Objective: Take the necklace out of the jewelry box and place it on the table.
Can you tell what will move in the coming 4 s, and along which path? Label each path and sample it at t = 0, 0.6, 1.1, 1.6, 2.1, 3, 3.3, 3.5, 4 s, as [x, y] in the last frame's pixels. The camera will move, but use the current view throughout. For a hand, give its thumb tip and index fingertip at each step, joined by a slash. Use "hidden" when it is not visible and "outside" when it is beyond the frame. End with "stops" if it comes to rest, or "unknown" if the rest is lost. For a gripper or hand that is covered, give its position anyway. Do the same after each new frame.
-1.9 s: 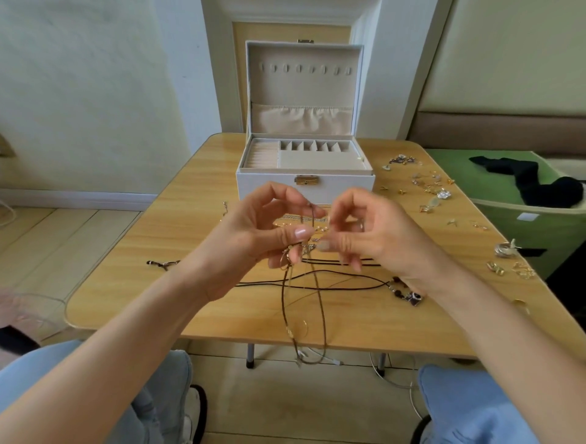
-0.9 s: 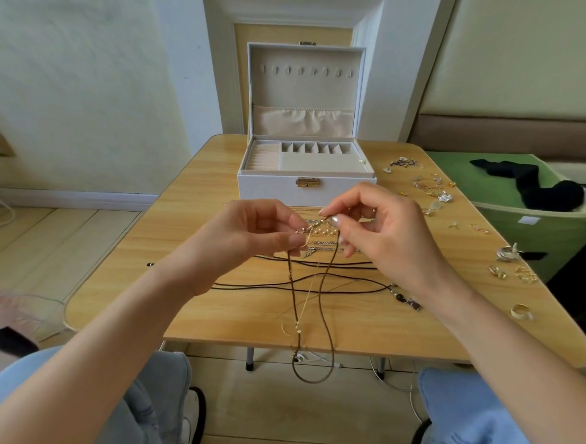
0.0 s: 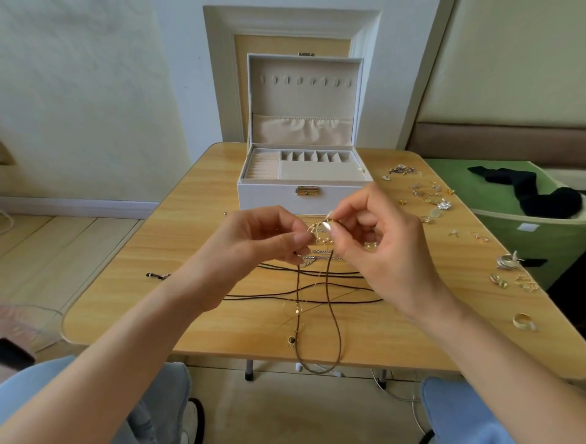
brown cord necklace with beads: [316, 298] [312, 292] [313, 291] [309, 280] [299, 288] [319, 282] [305, 272] [332, 220] [326, 210]
left hand: [306, 239]/[310, 240] [307, 240]/[304, 224] [305, 230]/[298, 225] [309, 229]/[311, 222] [309, 221]/[302, 240] [323, 244]/[351, 255] [320, 245]/[322, 278] [298, 245]/[294, 279] [275, 230]/[275, 262]
right hand: [327, 227]/[333, 218] [303, 238]/[307, 235] [314, 228]/[322, 223] [318, 224]/[328, 202] [290, 246]/[298, 219] [327, 215]/[325, 210] [343, 193]/[342, 190] [418, 158]/[414, 159] [431, 167]/[425, 166]

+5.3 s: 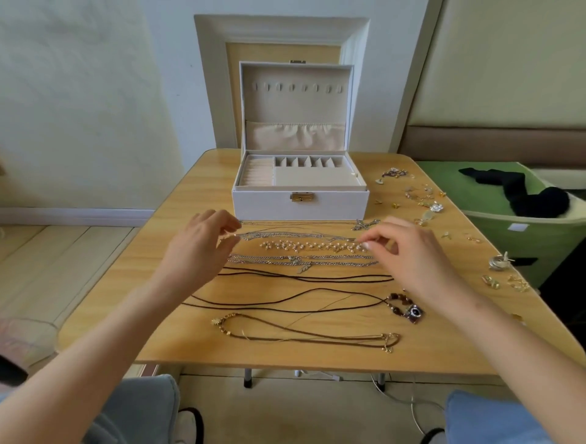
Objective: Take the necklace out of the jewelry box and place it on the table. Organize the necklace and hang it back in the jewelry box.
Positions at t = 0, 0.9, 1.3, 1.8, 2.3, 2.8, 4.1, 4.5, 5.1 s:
silver cross pendant necklace: [363, 224] [350, 222] [355, 218] [333, 190] [333, 198] [325, 142] [316, 109] [306, 94] [300, 97]
left hand: [237, 236]/[239, 226] [261, 196]/[267, 181] [258, 193]/[270, 184] [256, 198]/[269, 189] [256, 203]/[269, 194] [311, 156]/[319, 170] [283, 133]/[277, 149] [288, 138]/[294, 135] [298, 114]/[302, 115]
right hand: [365, 247]/[356, 243] [350, 228]/[356, 221] [350, 225]/[360, 218] [339, 190]/[349, 184] [337, 197]/[345, 193] [330, 143]/[321, 127] [322, 137]/[307, 148] [324, 113]/[303, 133] [323, 111]/[321, 125]

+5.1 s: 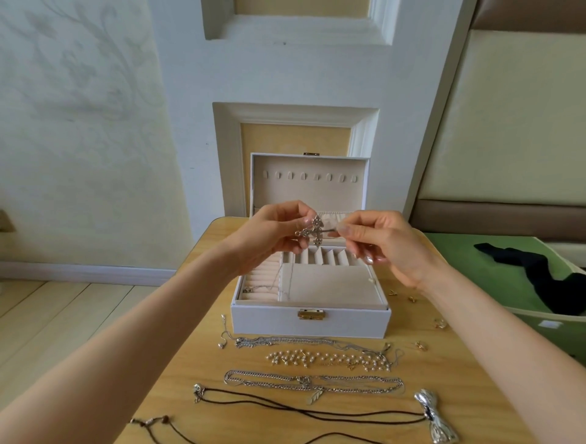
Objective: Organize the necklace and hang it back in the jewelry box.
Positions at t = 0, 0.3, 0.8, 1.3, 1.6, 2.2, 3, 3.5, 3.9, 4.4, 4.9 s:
silver cross pendant necklace: [316, 231] [326, 231] [324, 242] [332, 233] [317, 252] [328, 225] [327, 252] [323, 268] [342, 255] [341, 239] [334, 240]
left hand: [312, 224]/[316, 227] [305, 205]/[306, 220] [329, 200]/[319, 221] [309, 206]/[291, 227] [327, 197]/[328, 223] [288, 174]/[300, 188] [330, 251]/[329, 247] [319, 254]/[326, 244] [308, 239]/[315, 236] [305, 246]/[310, 247] [318, 226]/[329, 220]
right hand: [339, 230]/[336, 239] [349, 229]/[348, 239] [344, 233]/[344, 247] [351, 224]/[353, 240] [336, 240]/[341, 250] [350, 231]/[358, 241] [337, 231]/[340, 238] [328, 249]/[332, 253] [353, 236]/[357, 243] [357, 221]/[360, 229] [351, 220]/[350, 229]

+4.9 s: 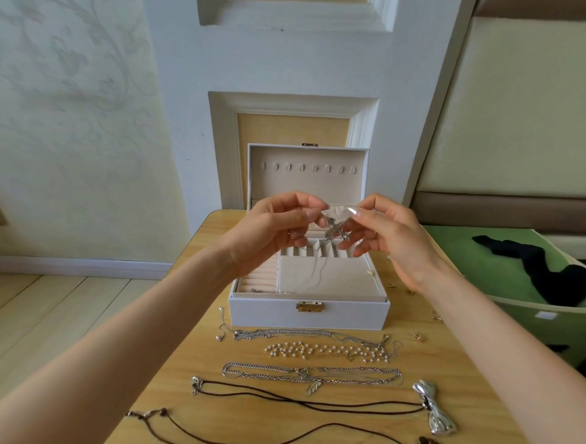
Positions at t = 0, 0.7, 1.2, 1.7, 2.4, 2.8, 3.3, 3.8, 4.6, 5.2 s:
silver cross pendant necklace: [333, 232] [328, 227] [327, 210] [328, 204] [340, 190] [332, 195] [309, 244] [304, 233] [291, 219] [273, 213]
left hand: [317, 217]/[328, 211] [315, 218]/[315, 222] [311, 243]/[308, 239] [309, 240]/[312, 235] [301, 204]/[303, 214] [310, 196]/[326, 205] [316, 184]/[321, 194] [313, 182]/[316, 192] [291, 183]/[297, 186] [266, 182]/[266, 181]
right hand: [350, 211]/[349, 220] [346, 208]/[345, 218] [342, 191]/[345, 199] [346, 184]/[347, 191] [359, 174]/[362, 181] [354, 184]/[355, 187] [318, 254]/[320, 250] [316, 203]/[296, 199] [301, 197]/[304, 177] [266, 197]/[265, 190]

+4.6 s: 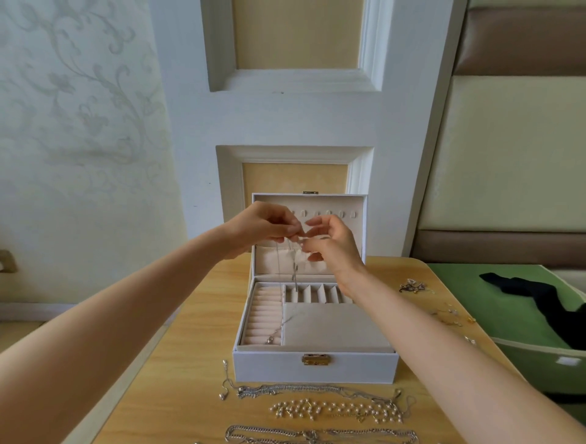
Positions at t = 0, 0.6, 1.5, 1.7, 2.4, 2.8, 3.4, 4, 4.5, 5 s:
silver cross pendant necklace: [294, 267] [276, 258] [266, 245] [266, 248] [268, 237] [268, 236] [269, 238] [272, 233] [268, 237] [270, 241]
left hand: [294, 232]/[299, 235] [269, 229]/[270, 227] [253, 205]/[256, 202] [257, 217]/[257, 211] [261, 247]/[254, 251] [270, 253]/[266, 253] [258, 260]/[263, 248] [250, 249]/[255, 241] [257, 250]/[260, 245] [256, 253]/[262, 250]
right hand: [303, 245]/[306, 225] [270, 243]/[269, 236] [273, 208]/[276, 212] [272, 219]/[272, 223] [275, 249]/[273, 247] [268, 260]/[272, 261] [303, 252]/[302, 254] [294, 219]/[295, 220] [269, 248]/[273, 247] [280, 244]/[277, 247]

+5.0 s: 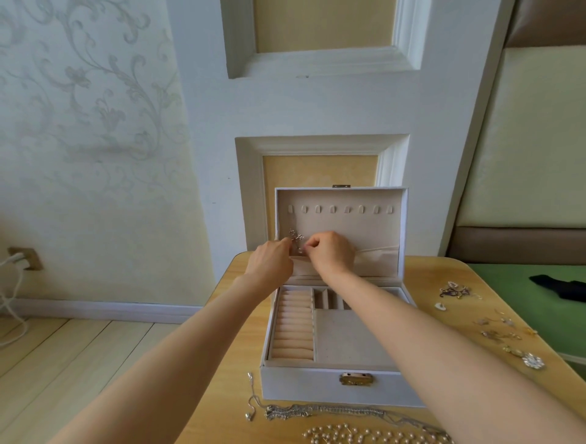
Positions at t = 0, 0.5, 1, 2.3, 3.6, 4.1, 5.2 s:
thin silver chain necklace: [334, 410] [334, 410] [334, 410] [356, 359] [325, 249] [305, 237] [310, 226]
left hand: [281, 254]/[287, 250] [293, 289]/[294, 277] [299, 400]/[314, 389] [360, 320]/[359, 319] [336, 223]/[340, 225] [312, 213]/[313, 213] [298, 200]/[286, 202]
right hand: [306, 243]/[303, 247] [319, 276]/[308, 274] [371, 404]/[365, 405] [374, 315]/[379, 313] [347, 238]/[346, 227] [317, 249]/[316, 241] [311, 205]/[311, 203]

